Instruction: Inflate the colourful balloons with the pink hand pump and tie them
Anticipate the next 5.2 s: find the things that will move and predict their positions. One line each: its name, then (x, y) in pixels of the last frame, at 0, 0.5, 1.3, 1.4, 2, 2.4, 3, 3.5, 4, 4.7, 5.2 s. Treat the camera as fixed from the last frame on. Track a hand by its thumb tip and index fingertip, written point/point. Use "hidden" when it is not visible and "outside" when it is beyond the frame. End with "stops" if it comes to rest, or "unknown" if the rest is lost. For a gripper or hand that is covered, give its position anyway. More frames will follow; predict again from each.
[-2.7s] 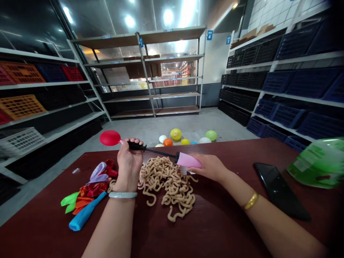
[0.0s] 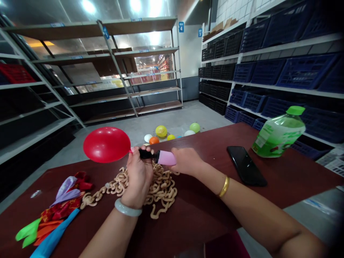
red balloon: (107, 145) (77, 148) (65, 154) (68, 150) (96, 147) (74, 154) (92, 146) (69, 151) (92, 145) (81, 149) (85, 140)
left hand: (136, 144)/(139, 150) (110, 143)/(112, 149) (109, 145)/(105, 151) (110, 145)/(106, 151) (134, 146)/(134, 151) (113, 146)/(112, 151) (133, 145)/(134, 150) (115, 143)/(115, 149) (136, 146)/(138, 151) (124, 145)/(126, 151) (128, 145)/(128, 151)
right hand: (167, 167)/(174, 157) (173, 164)/(178, 156) (172, 166)/(177, 157) (173, 165)/(178, 156) (167, 168)/(174, 159) (174, 167)/(179, 157) (169, 169)/(175, 159) (176, 166)/(180, 157) (169, 170)/(174, 159) (175, 167)/(180, 158) (171, 170)/(175, 159)

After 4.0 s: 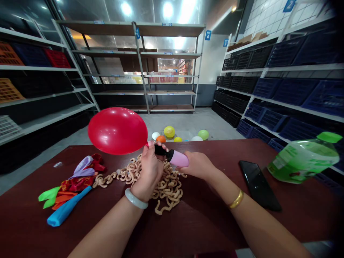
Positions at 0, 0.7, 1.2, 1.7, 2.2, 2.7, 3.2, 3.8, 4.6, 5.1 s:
red balloon: (118, 130) (107, 132) (112, 125) (103, 130) (115, 127) (87, 134) (116, 134) (84, 132) (116, 130) (137, 125)
pink hand pump: (178, 159) (182, 158) (179, 159) (182, 159) (177, 160) (182, 158) (178, 161) (179, 160) (180, 160) (184, 181)
left hand: (153, 139)/(154, 145) (142, 137)/(142, 143) (145, 137)/(144, 143) (135, 136)/(136, 141) (154, 141)/(154, 146) (127, 135)/(126, 138) (155, 142)/(154, 146) (125, 133)/(126, 139) (157, 142)/(156, 146) (160, 144)/(161, 147)
right hand: (178, 169)/(183, 160) (184, 168)/(189, 160) (179, 170)/(184, 160) (183, 171)/(188, 162) (178, 171)/(182, 162) (183, 168)/(188, 161) (179, 171)/(184, 163) (180, 172)/(185, 164) (178, 172)/(183, 163) (169, 175)/(168, 155)

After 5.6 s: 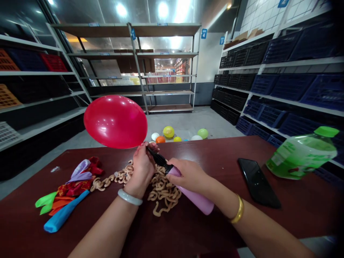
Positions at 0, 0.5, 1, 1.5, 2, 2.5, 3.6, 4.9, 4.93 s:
red balloon: (116, 122) (134, 120) (148, 121) (150, 123) (164, 127) (179, 120) (168, 125) (152, 135) (151, 135)
pink hand pump: (185, 183) (197, 182) (193, 193) (188, 193) stops
curly beige tie piece: hidden hidden hidden (173, 160) (180, 154) (173, 156) hidden (145, 151) (150, 151)
left hand: (148, 143)/(148, 145) (150, 143)/(149, 147) (161, 147)/(158, 151) (164, 148)/(162, 153) (168, 148)/(167, 155) (172, 152)/(171, 158) (175, 153)/(174, 157) (163, 151)/(158, 156) (162, 151)/(157, 156)
right hand: (169, 175)/(167, 165) (184, 160)/(189, 159) (177, 170)/(182, 163) (175, 160)/(176, 162) (183, 149)/(183, 158) (175, 165)/(173, 167) (177, 161)/(171, 163) (133, 141)/(131, 137) (133, 140)/(132, 138)

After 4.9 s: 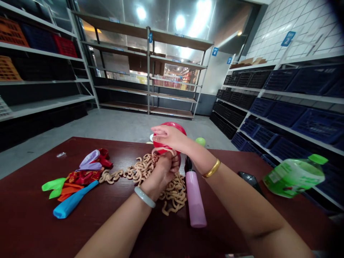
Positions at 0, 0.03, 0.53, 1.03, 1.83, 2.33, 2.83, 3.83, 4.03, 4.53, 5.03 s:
red balloon: (170, 136) (169, 136) (168, 117) (170, 119) (187, 128) (186, 129) (182, 127) (182, 126) (187, 125) (188, 129) (197, 123)
curly beige tie piece: (163, 150) (167, 151) (169, 149) (169, 148) (177, 152) (183, 157) stops
left hand: (178, 153)/(172, 157) (177, 152)/(172, 156) (178, 149)/(173, 152) (177, 150)/(172, 152) (181, 150)/(177, 154) (187, 154)/(183, 157) (179, 157)/(179, 160) (180, 156)/(181, 161) (179, 157)/(181, 162) (181, 156)/(182, 159) (183, 157)/(185, 160)
right hand: (155, 139)/(153, 135) (156, 138)/(154, 136) (171, 149)/(164, 156) (174, 147)/(172, 150) (181, 155)/(178, 158) (185, 155)/(182, 155) (182, 157)/(181, 156) (186, 156)/(182, 154) (186, 156)/(181, 155) (184, 156)/(185, 158) (186, 158)/(185, 157)

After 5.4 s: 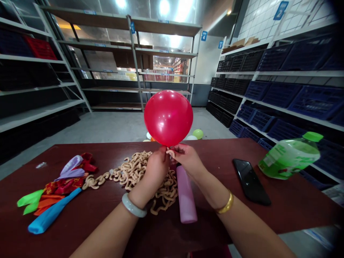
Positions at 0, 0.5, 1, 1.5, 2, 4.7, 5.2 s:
red balloon: (168, 118) (169, 116) (162, 117) (165, 117) (159, 120) (150, 131) hidden
curly beige tie piece: (171, 153) (174, 151) (171, 151) (173, 151) (179, 151) hidden hidden
left hand: (168, 152)/(169, 156) (172, 149)/(174, 153) (169, 150)/(171, 155) (173, 148)/(174, 154) (180, 150)/(178, 157) (142, 138)/(147, 143) (117, 133)/(127, 140)
right hand: (166, 152)/(170, 153) (174, 147)/(176, 148) (172, 148)/(170, 149) (174, 145)/(176, 147) (180, 142)/(181, 145) unknown

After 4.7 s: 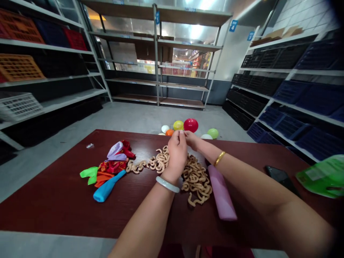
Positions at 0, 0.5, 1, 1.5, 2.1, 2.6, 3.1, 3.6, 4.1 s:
pink hand pump: (220, 189) (220, 189) (220, 189) (220, 189) (223, 186) (208, 159) (210, 159) (212, 159) (214, 156)
red balloon: (128, 150) (126, 149) (160, 136) (190, 140) (177, 132) (159, 134) (162, 133) (165, 133) (173, 131)
left hand: (183, 131)/(187, 137) (171, 125)/(177, 132) (176, 127)/(185, 141) (194, 135)/(197, 137) (188, 134)/(190, 130) (166, 129)/(169, 125) (174, 128)/(177, 128) (176, 129)/(180, 131) (191, 131)/(193, 134)

